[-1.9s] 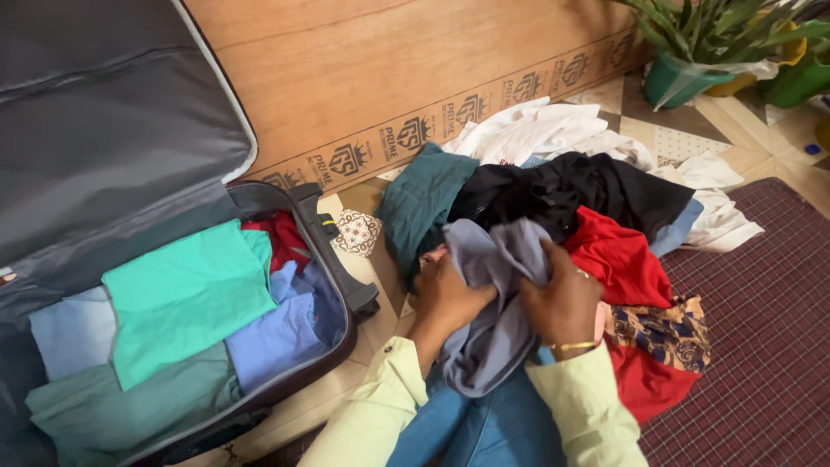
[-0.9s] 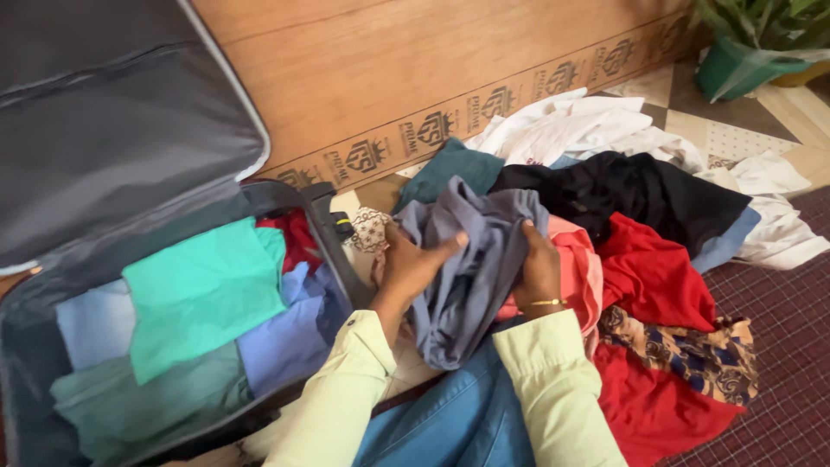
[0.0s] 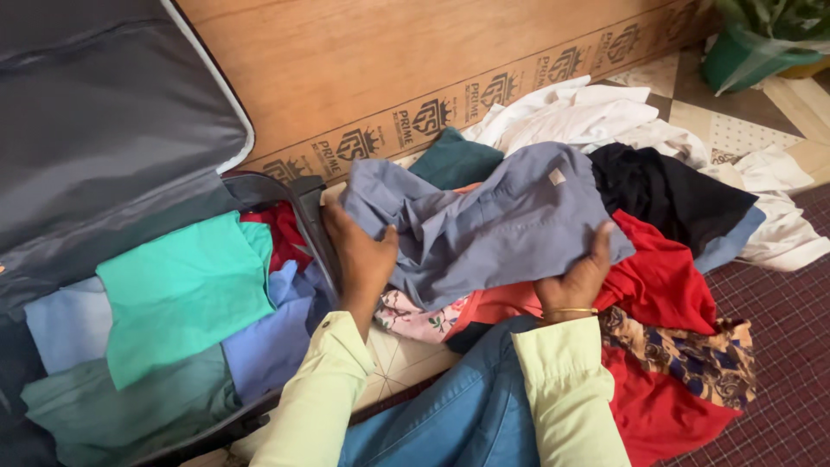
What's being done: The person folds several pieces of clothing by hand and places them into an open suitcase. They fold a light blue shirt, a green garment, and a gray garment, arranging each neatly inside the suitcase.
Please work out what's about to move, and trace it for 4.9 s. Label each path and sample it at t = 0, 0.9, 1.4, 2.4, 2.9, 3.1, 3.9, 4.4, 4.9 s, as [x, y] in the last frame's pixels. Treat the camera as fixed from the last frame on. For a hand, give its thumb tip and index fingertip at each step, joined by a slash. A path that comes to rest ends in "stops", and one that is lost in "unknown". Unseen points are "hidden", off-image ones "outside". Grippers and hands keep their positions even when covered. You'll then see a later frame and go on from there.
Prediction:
gray-blue trousers: [486, 227] [509, 247] [483, 262] [508, 256] [523, 266] [526, 266] [504, 260] [552, 246] [637, 283]
left hand: [393, 222]/[336, 192] [464, 249]/[440, 216] [522, 215]/[520, 182] [466, 309]/[462, 257] [447, 294]/[445, 237] [452, 286]/[470, 238] [489, 304]/[496, 295] [490, 313]/[511, 254] [486, 278]/[506, 207]
right hand: [611, 227]/[579, 203] [625, 252]/[612, 217] [595, 263]/[581, 233] [651, 266]/[626, 246] [653, 287]/[635, 271] [635, 277]/[619, 267] [605, 265]/[602, 256] [688, 248]/[674, 212] outside

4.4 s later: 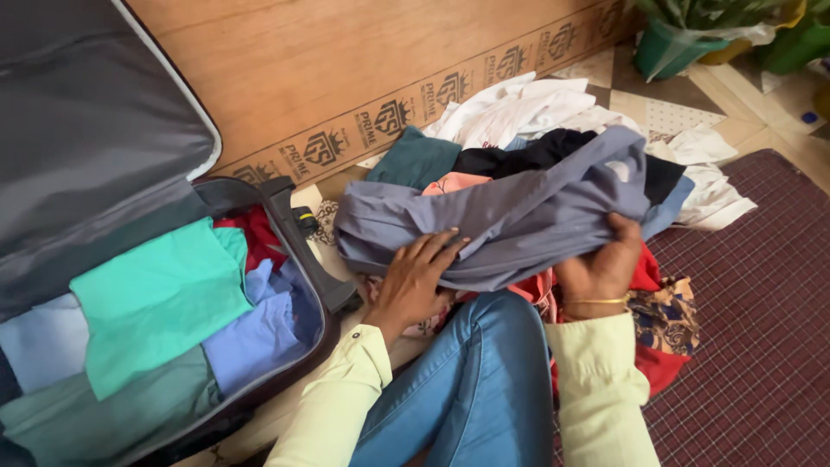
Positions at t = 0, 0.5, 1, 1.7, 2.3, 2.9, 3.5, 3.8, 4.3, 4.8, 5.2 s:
gray-blue trousers: [499, 223] [572, 246] [598, 196] [532, 151] [528, 241] [523, 242] [516, 244] [519, 238] [512, 232] [515, 223] [510, 216]
left hand: [450, 293]/[463, 235] [444, 261]/[454, 191] [355, 140]/[357, 118] [214, 37]/[195, 7] [372, 239]/[369, 203] [426, 259]/[418, 247] [353, 218]/[357, 203] [334, 204]/[350, 198] [336, 222]/[338, 200] [357, 200]/[358, 163] [329, 199]/[333, 178]
right hand: [616, 212]/[602, 182] [747, 275]/[726, 216] outside outside/[826, 188] [687, 312]/[709, 307] [598, 243]/[583, 225] [598, 248]/[602, 243] [605, 234]/[604, 201] [638, 229]/[644, 214] [701, 204]/[720, 194] [560, 227]/[559, 188]

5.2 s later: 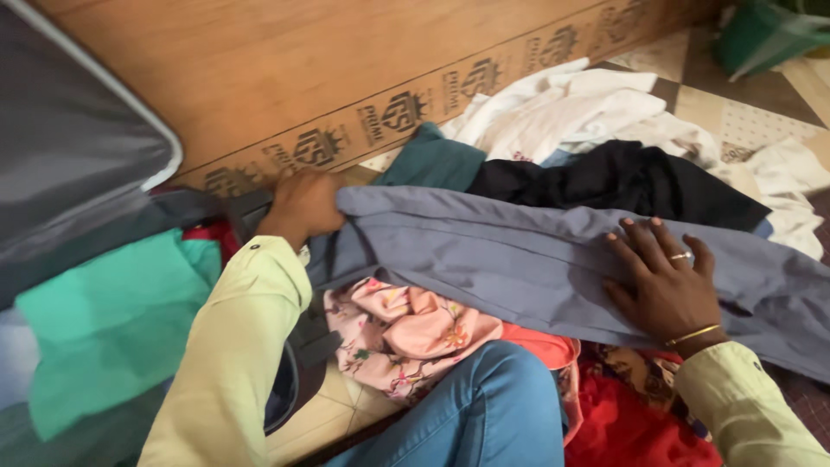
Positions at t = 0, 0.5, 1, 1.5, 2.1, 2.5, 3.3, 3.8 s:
gray-blue trousers: [551, 266] [511, 252] [541, 270] [543, 273] [484, 276] [547, 282] [572, 271] [563, 265]
left hand: [332, 221]/[339, 193] [304, 190]/[290, 145] [348, 202]/[318, 173] [309, 168]/[306, 154] [201, 172]/[194, 158] [359, 182]/[363, 182] [385, 288]/[339, 229] [384, 250]/[354, 236]
right hand: [613, 282]/[619, 235] [611, 266]/[619, 220] [427, 269]/[448, 202] [362, 286]/[393, 209] [333, 284]/[352, 221] [424, 212]/[402, 192] [474, 231]/[491, 199] [439, 252]/[459, 214]

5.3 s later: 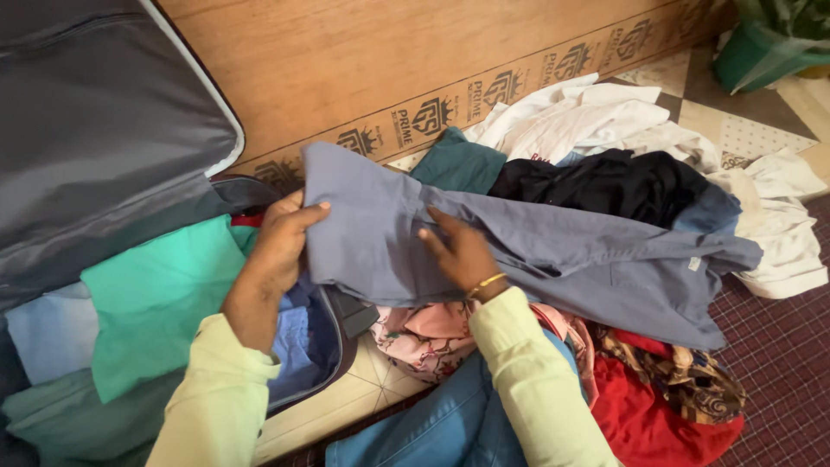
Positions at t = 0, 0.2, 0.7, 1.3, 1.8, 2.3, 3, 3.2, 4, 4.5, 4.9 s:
gray-blue trousers: [525, 253] [534, 253] [558, 251] [567, 251] [576, 254] [569, 260] [483, 266] [483, 262] [503, 253] [458, 242] [449, 240]
left hand: [326, 208]/[338, 193] [345, 189]/[357, 176] [446, 224]/[443, 205] [452, 251]/[440, 229] [439, 242]/[443, 221] [427, 232]/[433, 217] [339, 232]/[348, 211] [336, 228]/[348, 206] [377, 244]/[373, 233] [323, 218]/[313, 209] [324, 214]/[313, 204]
right hand: [423, 235]/[430, 210] [453, 226]/[448, 232] [514, 236]/[513, 229] [651, 315]/[642, 313] [664, 287]/[618, 284] [678, 295]/[666, 277] [658, 279]/[639, 257] [660, 264]/[667, 239] [592, 241]/[600, 224] [429, 255]/[437, 237] [428, 255]/[434, 235]

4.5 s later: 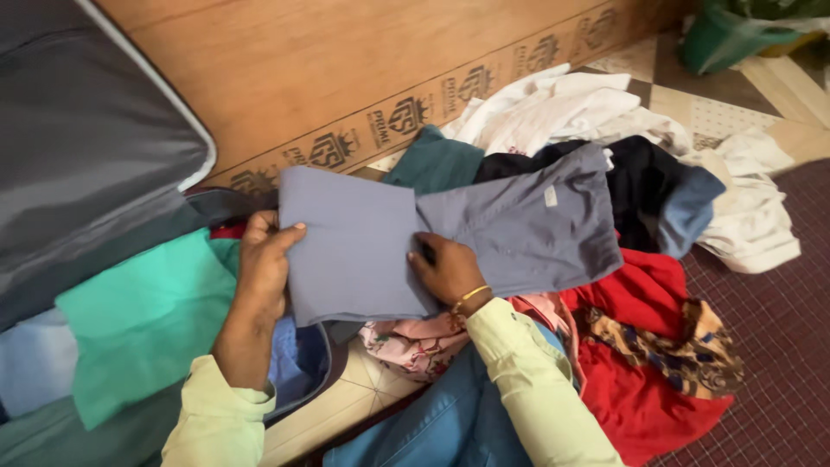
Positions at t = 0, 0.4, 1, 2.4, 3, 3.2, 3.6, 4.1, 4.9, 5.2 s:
gray-blue trousers: [441, 240] [431, 238] [488, 227] [413, 266] [265, 354] [272, 368] [328, 369] [310, 377] [336, 377] [332, 389]
left hand: [302, 226]/[292, 218] [303, 222]/[292, 213] [448, 226]/[443, 221] [344, 269]/[348, 242] [154, 404]/[155, 366] [162, 419]/[163, 374] [244, 410]/[192, 373] [377, 445]/[351, 357] [359, 310]/[371, 245] [359, 318]/[371, 272]
right hand: [413, 254]/[420, 236] [412, 255]/[417, 234] [507, 245]/[496, 236] [500, 274]/[508, 263] [397, 305]/[395, 285] [405, 300]/[404, 287] [407, 284]/[398, 263] [397, 313]/[369, 281] [405, 302]/[404, 258] [399, 381]/[399, 317]

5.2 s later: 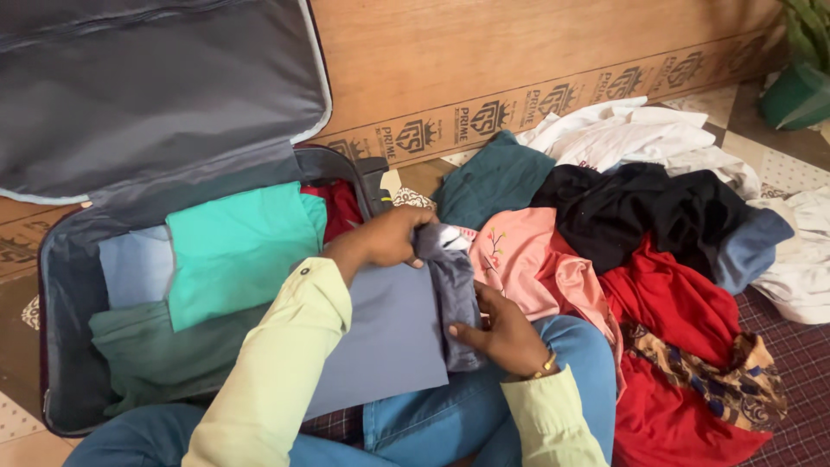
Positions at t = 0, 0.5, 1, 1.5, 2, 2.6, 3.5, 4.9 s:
gray-blue trousers: [389, 324] [377, 324] [377, 309] [352, 300] [378, 308] [372, 317] [378, 315] [121, 254]
left hand: [423, 269]/[439, 232] [394, 250]/[402, 211] [363, 243]/[371, 226] [297, 213]/[308, 201] [389, 228]/[392, 209] [393, 267]/[386, 225] [324, 295]/[321, 278] [56, 267]/[6, 243]
right hand: [452, 327]/[457, 276] [437, 328]/[427, 266] [468, 316]/[454, 250] [416, 303]/[397, 270] [444, 277]/[433, 268] [421, 293]/[427, 267] [447, 269]/[433, 262] [161, 208]/[166, 195]

